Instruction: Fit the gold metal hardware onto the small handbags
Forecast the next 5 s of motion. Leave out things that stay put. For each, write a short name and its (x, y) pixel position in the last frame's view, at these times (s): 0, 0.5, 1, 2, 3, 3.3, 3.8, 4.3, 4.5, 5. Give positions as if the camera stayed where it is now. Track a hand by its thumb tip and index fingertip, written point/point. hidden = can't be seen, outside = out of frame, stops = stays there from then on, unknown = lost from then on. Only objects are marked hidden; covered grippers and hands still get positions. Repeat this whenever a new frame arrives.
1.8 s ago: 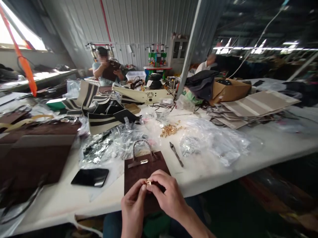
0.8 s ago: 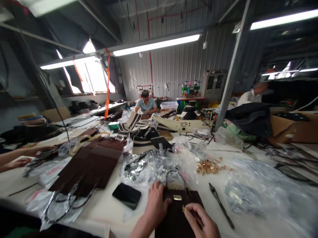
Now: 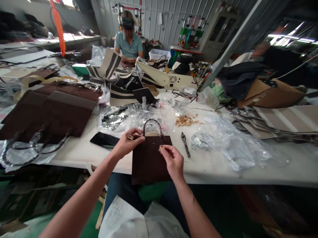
small dark brown handbag: (151, 159) (143, 163) (138, 162) (132, 162) (135, 161) (134, 161) (134, 158) (150, 159) (151, 161) (150, 164)
gold turn-lock clasp: (161, 147) (160, 148) (156, 143) (153, 145) (155, 146) (155, 146) (153, 146) (155, 146) (154, 145) (153, 143)
left hand: (145, 138)/(142, 136) (146, 143)/(145, 139) (145, 142)/(145, 140) (146, 143)/(145, 140) (147, 144)/(145, 140) (147, 144)/(145, 139) (147, 143)/(145, 140) (147, 144)/(145, 142) (152, 146)/(148, 142) (150, 144)/(147, 142)
right hand: (163, 149)/(163, 147) (161, 150)/(161, 145) (158, 145)/(155, 143) (156, 145)/(154, 149) (155, 146)/(155, 151) (155, 147)/(156, 152) (157, 149)/(152, 150) (157, 146)/(162, 136) (156, 146)/(162, 140) (155, 144)/(161, 138)

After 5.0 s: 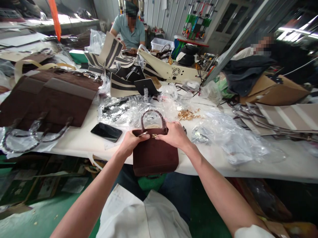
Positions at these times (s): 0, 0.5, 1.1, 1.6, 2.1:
gold turn-lock clasp: (154, 136) (155, 135) (155, 140) stops
left hand: (151, 136)/(148, 133) (149, 138)/(150, 133) (149, 144)/(151, 139) (149, 145)/(151, 140) (150, 147)/(151, 140)
right hand: (156, 137)/(162, 130) (158, 135)/(157, 125) (157, 140)/(154, 141) (158, 142)/(156, 133) (159, 144)/(166, 138)

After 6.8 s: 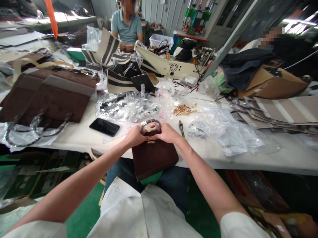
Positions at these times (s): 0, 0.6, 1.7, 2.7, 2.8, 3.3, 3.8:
small dark brown handbag: (155, 155) (156, 155) (155, 152) (154, 149) (154, 149) (154, 151) (153, 147)
gold turn-lock clasp: (151, 141) (151, 138) (155, 138) (156, 135) (156, 134) (154, 135) (154, 133)
left hand: (153, 139)/(148, 135) (140, 147)/(141, 139) (144, 139)/(143, 139) (140, 130)/(144, 132) (139, 130)/(143, 132) (139, 131)/(142, 135) (138, 131)/(140, 132)
right hand: (153, 138)/(150, 129) (154, 138)/(154, 120) (157, 137)/(159, 134) (156, 134)/(154, 134) (156, 133)/(154, 135) (155, 134)/(153, 136) (156, 131)/(167, 113)

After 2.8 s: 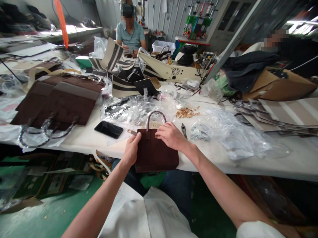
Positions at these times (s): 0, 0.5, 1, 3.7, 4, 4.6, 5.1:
small dark brown handbag: (156, 151) (156, 153) (155, 149) (150, 151) (145, 152) (139, 153) (145, 155)
gold turn-lock clasp: (158, 137) (156, 137) (156, 135) (152, 135) (146, 135) hidden hidden
small gold strap loop: hidden hidden hidden hidden (144, 141) (132, 137) (134, 141)
left hand: (141, 133)/(145, 135) (141, 134)/(144, 138) (141, 133)/(142, 135) (143, 134)/(147, 134) (131, 138)/(137, 139) (126, 139)/(133, 142) (129, 142)/(136, 148)
right hand: (158, 136)/(156, 137) (157, 137)/(155, 139) (158, 133)/(169, 115) (154, 143)/(147, 142) (148, 141)/(147, 141) (134, 138)/(131, 138) (135, 142)/(133, 144)

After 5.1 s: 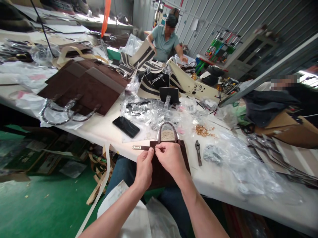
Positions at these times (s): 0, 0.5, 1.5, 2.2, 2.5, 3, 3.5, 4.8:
small dark brown handbag: (167, 165) (170, 162) (170, 162) (169, 168) (166, 166) (166, 165) (167, 165) (172, 169)
gold turn-lock clasp: hidden (172, 145) (170, 144) (169, 148) (166, 146) (165, 146) (168, 147) (173, 152)
small gold strap loop: hidden hidden hidden hidden hidden (208, 131) (175, 152) (188, 158)
left hand: (154, 147)/(156, 154) (161, 145)/(157, 144) (164, 145)/(157, 144) (162, 147)/(157, 145) (159, 146)/(154, 143) (157, 146)/(153, 145) (161, 145)/(157, 144) (166, 148)/(162, 147)
right hand: (157, 148)/(154, 149) (161, 149)/(155, 141) (196, 130)/(197, 133) (193, 132)/(197, 138) (193, 134)/(195, 139) (207, 132)/(205, 130) (177, 152)/(173, 143) (190, 160)/(185, 159)

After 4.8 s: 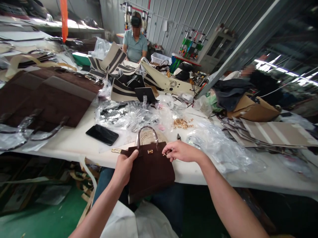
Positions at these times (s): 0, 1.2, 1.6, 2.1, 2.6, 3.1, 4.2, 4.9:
small gold strap loop: (165, 154) (166, 145) (166, 145) (165, 147) (165, 147) (164, 148) (169, 151) hidden
right hand: (167, 156)/(163, 156) (167, 147)/(165, 146) (167, 148)/(165, 147) (165, 148)/(164, 149) (164, 149)/(164, 151) (165, 151)/(164, 152) (171, 152)/(167, 146) (172, 151)/(168, 147)

